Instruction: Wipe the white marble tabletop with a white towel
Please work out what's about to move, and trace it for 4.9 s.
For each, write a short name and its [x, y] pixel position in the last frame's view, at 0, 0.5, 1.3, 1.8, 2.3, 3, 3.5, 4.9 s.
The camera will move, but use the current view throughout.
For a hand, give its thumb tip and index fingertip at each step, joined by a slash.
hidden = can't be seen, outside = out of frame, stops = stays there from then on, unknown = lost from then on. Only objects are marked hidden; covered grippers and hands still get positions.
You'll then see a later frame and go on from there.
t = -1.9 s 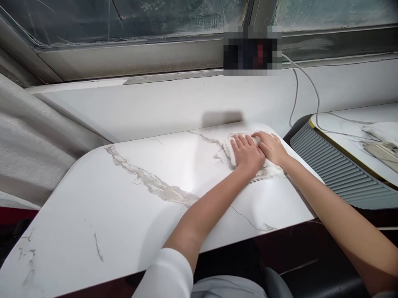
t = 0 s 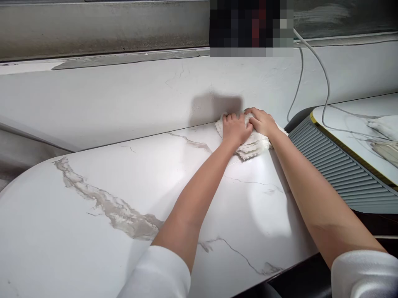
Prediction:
white towel: [249, 136] [254, 142] [294, 204] [249, 208] [228, 151] [209, 142] [202, 158] [163, 210]
left hand: [248, 122]/[242, 118] [258, 131]/[247, 123] [301, 195]/[283, 170] [253, 197]/[242, 173] [226, 140]/[221, 133] [203, 130]/[202, 126] [195, 148]/[192, 138] [154, 197]/[156, 174]
right hand: [250, 119]/[242, 115] [259, 128]/[251, 121] [301, 185]/[285, 169] [254, 187]/[242, 175] [232, 134]/[228, 127] [210, 126]/[210, 120] [201, 144]/[196, 133] [161, 200]/[159, 177]

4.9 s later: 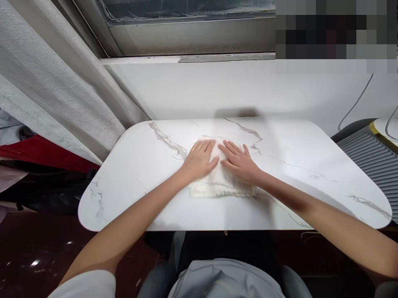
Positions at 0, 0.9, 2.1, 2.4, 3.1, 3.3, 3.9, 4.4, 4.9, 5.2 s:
white towel: [220, 168] [202, 132] [161, 208] [144, 200] [167, 140] [162, 136] [141, 143] [122, 178] [113, 214] [120, 198]
left hand: [218, 157]/[218, 142] [200, 119]/[201, 115] [159, 189]/[166, 172] [141, 182]/[150, 167] [164, 128]/[167, 124] [159, 125]/[162, 121] [137, 132]/[143, 127] [122, 165]/[129, 155] [109, 199]/[121, 179] [118, 182]/[127, 167]
right hand: [223, 159]/[218, 146] [206, 121]/[205, 115] [160, 207]/[159, 182] [139, 202]/[141, 177] [164, 136]/[166, 125] [160, 133]/[162, 123] [137, 141]/[141, 129] [119, 179]/[125, 159] [101, 224]/[111, 194] [114, 199]/[120, 177]

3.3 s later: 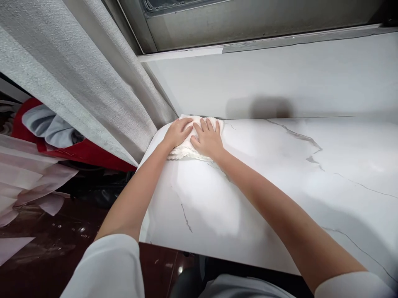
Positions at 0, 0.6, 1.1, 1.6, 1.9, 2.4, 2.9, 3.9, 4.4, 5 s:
white towel: [193, 138] [173, 145] [158, 183] [153, 224] [158, 206] [180, 141] [194, 135] [207, 234] [225, 204] [223, 135]
left hand: [191, 126]/[194, 121] [170, 134]/[174, 128] [158, 170]/[163, 158] [147, 206]/[157, 185] [155, 188]/[162, 171] [176, 131]/[180, 125] [190, 124]/[193, 119] [202, 213]/[206, 187] [223, 185]/[222, 167] [221, 124]/[221, 119]
right hand: [194, 135]/[195, 124] [170, 144]/[174, 130] [157, 185]/[161, 164] [144, 238]/[150, 202] [154, 210]/[157, 184] [176, 140]/[177, 129] [192, 133]/[192, 123] [209, 240]/[202, 206] [228, 202]/[220, 180] [225, 129]/[222, 119]

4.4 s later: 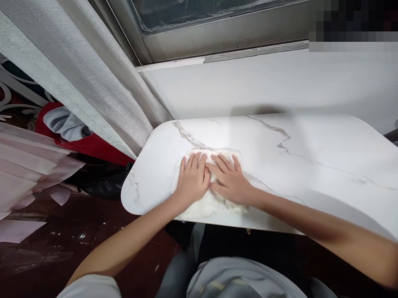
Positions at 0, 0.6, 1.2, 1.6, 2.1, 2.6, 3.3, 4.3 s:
white towel: [208, 185] [209, 131] [235, 130] [240, 151] [275, 210] [296, 185] [278, 129] [355, 193]
left hand: [206, 169]/[207, 156] [207, 121]/[209, 117] [232, 118]/[232, 114] [238, 138]/[234, 129] [276, 198]/[268, 173] [308, 173]/[301, 152] [279, 114]/[278, 111] [359, 178]/[341, 156]
right hand: [210, 182]/[204, 166] [210, 125]/[208, 117] [237, 121]/[233, 115] [243, 143]/[237, 132] [278, 202]/[265, 174] [310, 169]/[295, 152] [284, 115]/[275, 111] [356, 175]/[339, 159]

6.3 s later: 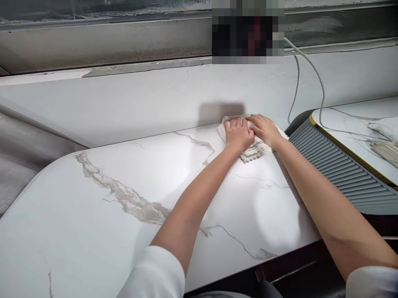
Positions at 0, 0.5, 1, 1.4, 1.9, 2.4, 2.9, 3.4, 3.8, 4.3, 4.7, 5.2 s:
white towel: [250, 138] [290, 184] [284, 222] [247, 207] [228, 154] [213, 143] [197, 147] [203, 195] [201, 251] [169, 236] [165, 192] [157, 155]
left hand: [248, 128]/[245, 120] [291, 174]/[279, 155] [280, 213]/[270, 184] [244, 194]/[239, 172] [223, 144]/[223, 133] [208, 133]/[210, 125] [190, 140]/[192, 130] [197, 186]/[199, 167] [197, 239]/[199, 205] [162, 220]/[165, 194] [154, 182]/[159, 167] [148, 145]/[154, 140]
right hand: [251, 126]/[244, 120] [291, 170]/[279, 156] [281, 206]/[271, 182] [245, 188]/[238, 171] [228, 141]/[222, 133] [213, 131]/[210, 123] [196, 137]/[193, 128] [202, 184]/[203, 163] [200, 239]/[196, 203] [167, 223]/[168, 193] [161, 184]/[161, 166] [155, 147]/[155, 137]

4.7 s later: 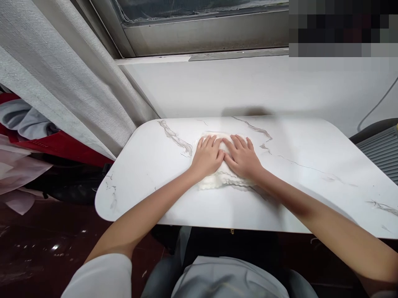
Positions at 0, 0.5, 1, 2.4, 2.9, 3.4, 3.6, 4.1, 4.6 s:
white towel: [224, 161] [216, 132] [198, 130] [149, 195] [171, 144] [171, 131] [163, 131] [148, 151] [130, 197]
left hand: [219, 150]/[222, 141] [213, 122]/[216, 119] [196, 120]/[199, 116] [148, 181]/[155, 166] [168, 134]/[172, 128] [167, 123]/[171, 117] [158, 125]/[163, 119] [143, 143]/[149, 135] [123, 187]/[134, 171]
right hand: [225, 152]/[223, 140] [218, 124]/[217, 117] [199, 122]/[200, 115] [152, 191]/[145, 177] [174, 137]/[171, 130] [173, 124]/[173, 118] [164, 126]/[165, 120] [147, 147]/[151, 136] [122, 203]/[126, 179]

